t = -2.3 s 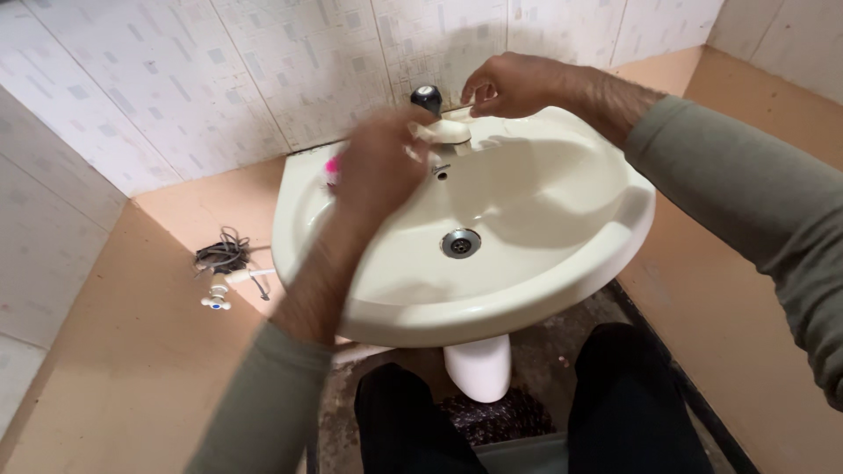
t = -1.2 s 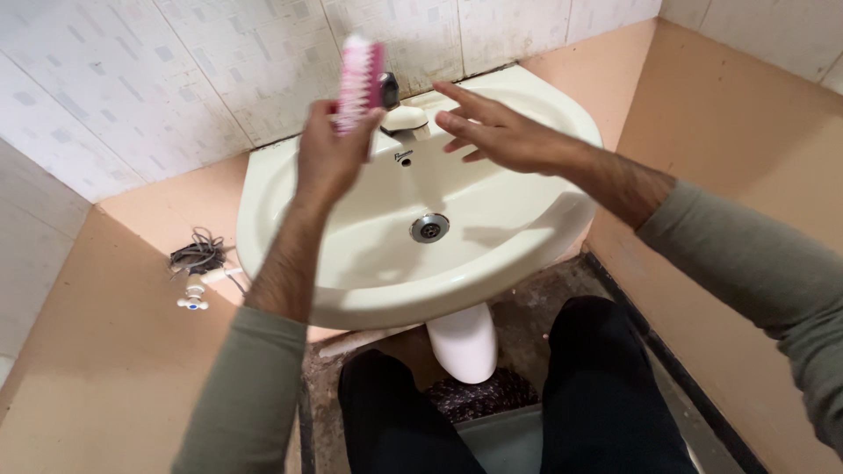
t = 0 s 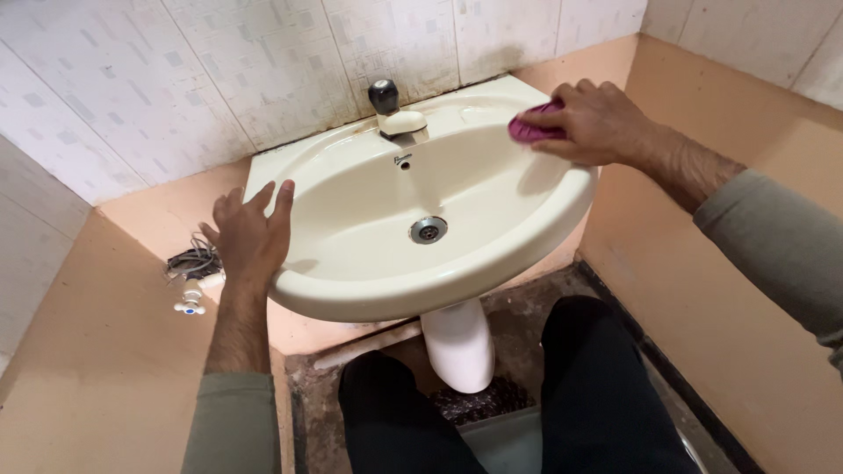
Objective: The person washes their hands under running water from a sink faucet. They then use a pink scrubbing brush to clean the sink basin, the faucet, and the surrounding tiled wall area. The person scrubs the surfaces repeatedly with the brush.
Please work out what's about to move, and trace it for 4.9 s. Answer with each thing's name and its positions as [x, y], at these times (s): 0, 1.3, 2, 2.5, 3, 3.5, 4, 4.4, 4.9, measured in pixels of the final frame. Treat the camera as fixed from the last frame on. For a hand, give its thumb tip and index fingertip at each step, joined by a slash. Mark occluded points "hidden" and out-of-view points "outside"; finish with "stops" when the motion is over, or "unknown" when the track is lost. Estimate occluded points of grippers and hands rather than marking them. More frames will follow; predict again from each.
pink scrubbing brush: [537, 126] [470, 99] [486, 93] [452, 114] [458, 112] [470, 97] [449, 113] [448, 117] [446, 106]
left hand: [292, 189]/[274, 187] [310, 203]/[260, 177] [310, 206]/[259, 178] [310, 206]/[260, 178] [305, 201]/[258, 175] [299, 202]/[255, 176] [294, 201]/[263, 185] [296, 206]/[266, 192] [298, 209]/[270, 194]
right hand: [536, 152]/[531, 119] [467, 120]/[461, 97] [482, 110]/[486, 87] [463, 135]/[452, 116] [466, 133]/[457, 108] [467, 114]/[465, 90] [455, 130]/[445, 111] [457, 138]/[455, 104] [445, 124]/[437, 104]

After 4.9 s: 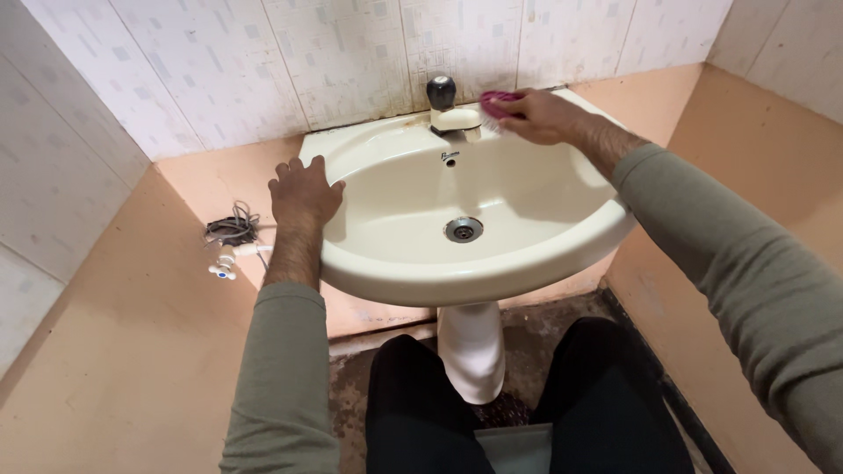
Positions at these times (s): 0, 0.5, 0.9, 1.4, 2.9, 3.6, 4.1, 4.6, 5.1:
pink scrubbing brush: [502, 107] [518, 106] [535, 99] [517, 108] [556, 92] [570, 80] [526, 99] [532, 92] [507, 105]
right hand: [495, 126]/[490, 105] [516, 123]/[513, 104] [528, 116]/[528, 102] [513, 133]/[507, 110] [542, 113]/[552, 96] [555, 95]/[557, 82] [520, 121]/[518, 97] [532, 111]/[534, 95] [510, 126]/[502, 108]

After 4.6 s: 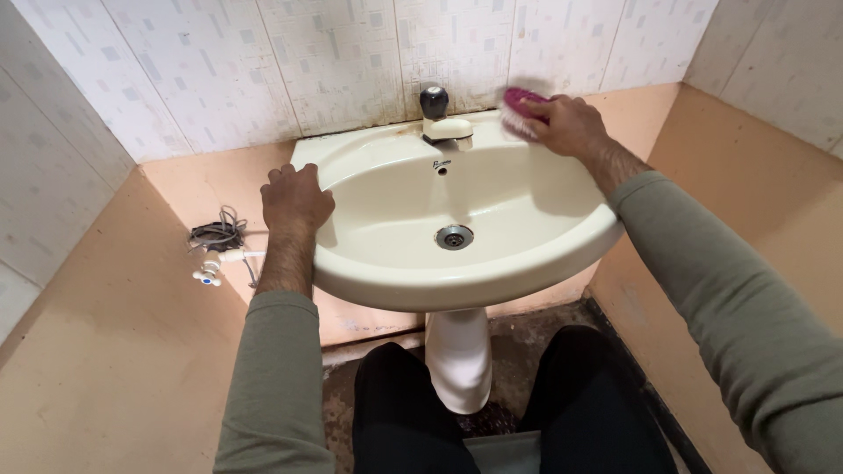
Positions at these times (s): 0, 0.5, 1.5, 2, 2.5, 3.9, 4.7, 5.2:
pink scrubbing brush: [526, 109] [502, 121] [476, 113] [486, 126] [510, 141] [513, 128] [504, 115] [492, 129]
right hand: [525, 127]/[527, 112] [504, 141]/[496, 124] [470, 135]/[460, 127] [477, 145]/[479, 120] [508, 126]/[493, 123] [519, 153]/[504, 124] [499, 132]/[504, 123] [487, 146]/[490, 128]

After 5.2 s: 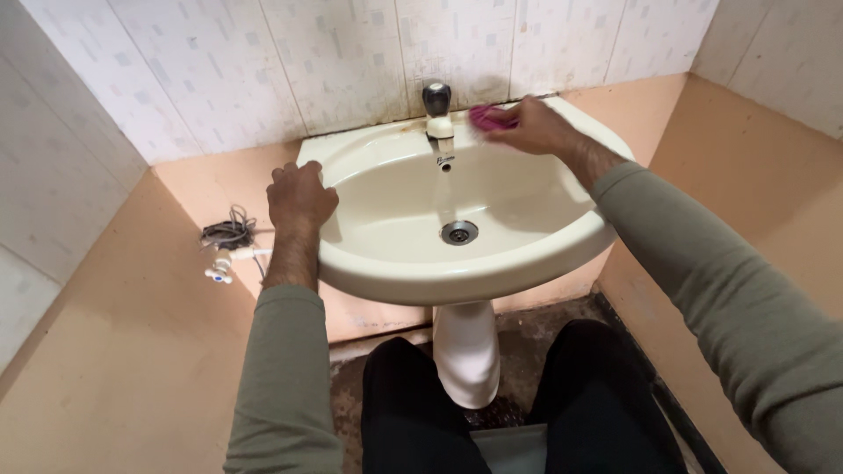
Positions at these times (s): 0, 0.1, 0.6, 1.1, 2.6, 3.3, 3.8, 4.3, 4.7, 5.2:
pink scrubbing brush: [493, 120] [515, 108] [485, 123] [505, 105] [472, 110] [485, 84] [486, 92] [467, 107] [474, 114] [494, 99]
left hand: [330, 192]/[318, 172] [327, 190]/[316, 170] [343, 197]/[325, 169] [359, 208]/[338, 166] [366, 119]/[349, 104] [390, 120]/[376, 105] [391, 119]/[378, 104] [383, 117]/[369, 106] [377, 130]/[364, 118] [382, 137]/[372, 118]
right hand: [488, 137]/[490, 118] [502, 126]/[516, 113] [480, 139]/[484, 118] [493, 122]/[507, 112] [486, 123]/[477, 105] [481, 100]/[478, 78] [478, 108]/[476, 90] [467, 124]/[464, 104] [480, 127]/[473, 110] [492, 108]/[493, 91]

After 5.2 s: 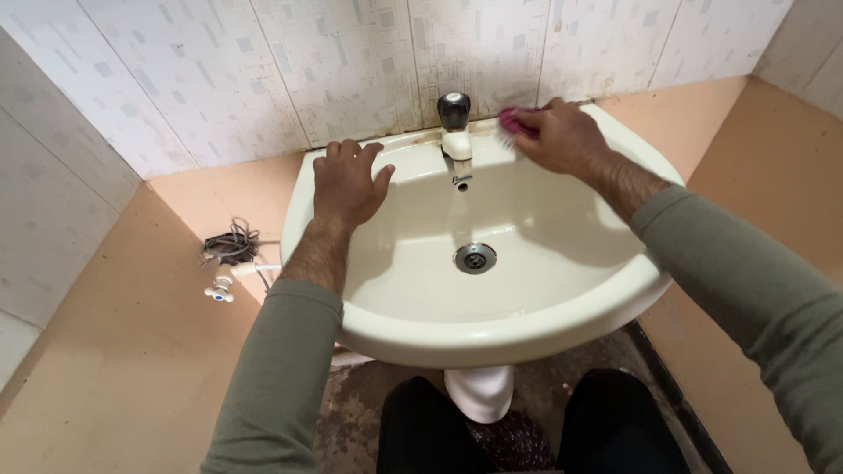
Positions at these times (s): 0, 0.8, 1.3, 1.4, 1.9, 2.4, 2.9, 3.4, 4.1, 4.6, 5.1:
pink scrubbing brush: [519, 126] [515, 133] [508, 137] [519, 127] [501, 143] [509, 128] [503, 133] [491, 149] [495, 140] [496, 142] [509, 130]
cream swivel faucet with black knob: [456, 134] [456, 134] [456, 134] [456, 134] [456, 134] [453, 131] [442, 139] stops
left hand: [390, 171]/[379, 148] [392, 179]/[383, 159] [391, 180]/[383, 163] [391, 181]/[382, 163] [394, 180]/[387, 163] [452, 201]/[468, 153] [429, 167]/[410, 163] [391, 173]/[410, 148] [377, 174]/[406, 141] [371, 173]/[404, 136] [368, 178]/[404, 138]
right hand: [516, 138]/[518, 116] [509, 149]/[506, 125] [507, 152]/[506, 133] [510, 144]/[513, 128] [500, 148]/[499, 135] [505, 143]/[503, 119] [499, 155]/[499, 126] [492, 169]/[490, 141] [495, 162]/[495, 133] [497, 171]/[491, 138] [504, 159]/[503, 130]

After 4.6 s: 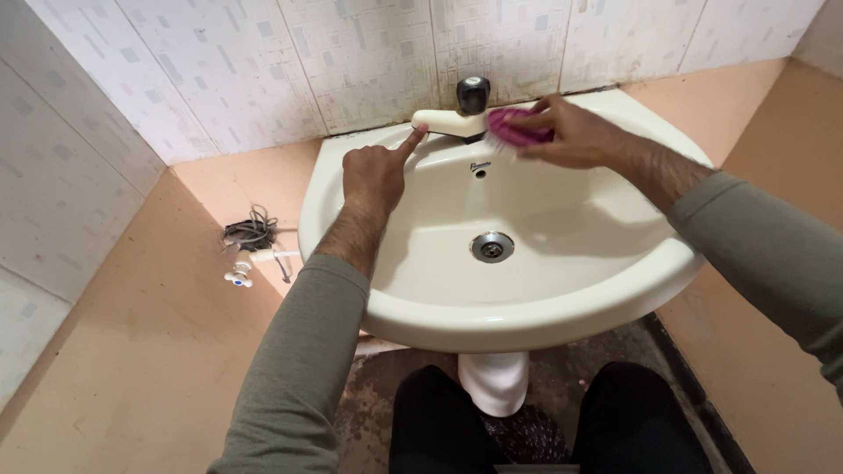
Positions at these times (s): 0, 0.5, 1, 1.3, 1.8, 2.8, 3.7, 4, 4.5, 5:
pink scrubbing brush: [519, 128] [533, 115] [513, 137] [513, 137] [530, 119] [533, 115] [545, 114] [624, 86] [590, 100] [581, 111]
right hand: [518, 158]/[513, 124] [527, 146]/[527, 116] [516, 156]/[514, 122] [518, 159]/[516, 125] [520, 148]/[521, 116] [523, 141]/[524, 107] [545, 131]/[548, 110] [606, 107]/[623, 86] [582, 111]/[591, 100] [581, 132]/[584, 108]

